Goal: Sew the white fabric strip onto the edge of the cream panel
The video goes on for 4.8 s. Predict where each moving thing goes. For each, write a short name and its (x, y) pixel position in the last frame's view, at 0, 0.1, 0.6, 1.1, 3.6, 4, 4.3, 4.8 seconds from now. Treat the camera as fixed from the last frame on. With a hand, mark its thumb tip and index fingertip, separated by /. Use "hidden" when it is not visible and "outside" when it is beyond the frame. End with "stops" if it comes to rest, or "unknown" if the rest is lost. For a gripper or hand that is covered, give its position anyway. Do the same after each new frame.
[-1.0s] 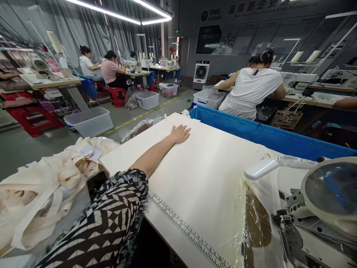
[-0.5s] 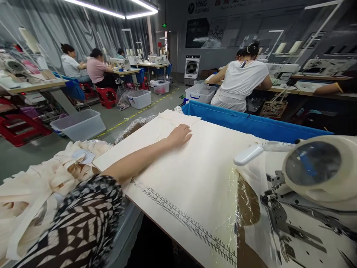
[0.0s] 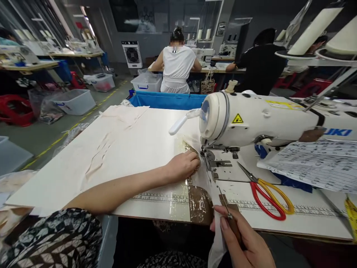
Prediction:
cream fabric panel: (211, 195) (210, 196) (196, 195) (194, 182) (209, 204) (212, 203) (210, 206) (209, 201)
wooden-handled awl: (230, 219) (232, 215) (219, 203) (213, 174) hidden hidden hidden (229, 210)
left hand: (196, 164)/(198, 164) (199, 162)/(200, 163) (202, 159)/(199, 160) (204, 159)/(200, 160) (200, 171)/(204, 168) (195, 168)/(204, 163) (194, 167)/(204, 163) (200, 162)/(203, 162)
right hand: (222, 217)/(213, 206) (222, 213)/(212, 200) (221, 213)/(212, 198) (220, 181)/(213, 173) unknown

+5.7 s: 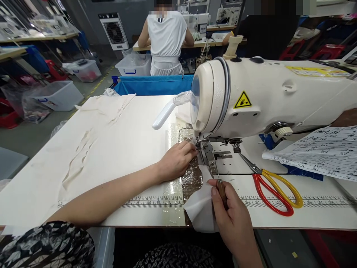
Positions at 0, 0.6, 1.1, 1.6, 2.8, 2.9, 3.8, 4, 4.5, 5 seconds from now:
cream fabric panel: (203, 190) (200, 187) (191, 187) (196, 183) (195, 174) stops
wooden-handled awl: (220, 187) (217, 181) (201, 183) (216, 186) (208, 166) stops
left hand: (190, 156)/(199, 153) (192, 159)/(198, 155) (195, 157)/(197, 155) (194, 150)/(194, 153) (196, 151)/(196, 153) stops
right hand: (213, 188)/(208, 182) (212, 180)/(206, 177) (200, 187)/(191, 176) (217, 191)/(214, 179) (216, 175)/(209, 166) (215, 175)/(209, 166) (215, 175)/(208, 167) (216, 175)/(209, 166) (215, 175)/(209, 166) (213, 172)/(208, 163)

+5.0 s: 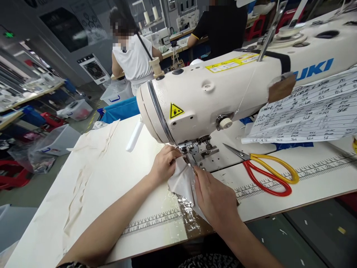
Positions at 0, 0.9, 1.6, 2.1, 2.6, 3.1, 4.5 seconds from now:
cream fabric panel: (183, 180) (187, 200) (190, 198) (188, 191) (182, 181) (176, 179) (171, 161)
wooden-handled awl: (193, 168) (214, 214) (208, 200) (201, 194) (194, 184) (202, 189) (237, 201)
left hand: (181, 157)/(182, 160) (182, 176)/(190, 165) (185, 176)/(188, 161) (188, 182)/(189, 163) (185, 177)/(188, 163) (177, 165)/(182, 158) (189, 183)/(189, 168)
right hand: (199, 174)/(195, 166) (218, 228)/(211, 208) (211, 206)/(205, 195) (206, 199)/(199, 190) (199, 190)/(194, 183) (194, 190)/(192, 184) (226, 204)/(223, 194)

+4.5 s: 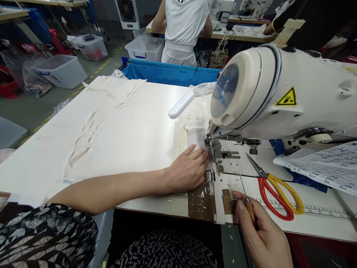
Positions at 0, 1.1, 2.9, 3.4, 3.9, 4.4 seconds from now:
cream fabric panel: (197, 145) (196, 132) (189, 125) stops
wooden-handled awl: (248, 206) (210, 182) hidden hidden hidden hidden
cream fabric piece with curled edge: (71, 155) (71, 155) (71, 155) (64, 172) (64, 170) (110, 147)
left hand: (205, 173)/(208, 159) (205, 160)/(203, 155) (117, 161)/(127, 156) (55, 163)/(63, 166) (52, 158)/(60, 161) (121, 147)/(131, 142)
right hand: (237, 204)/(232, 195) (207, 176)/(203, 170) unknown

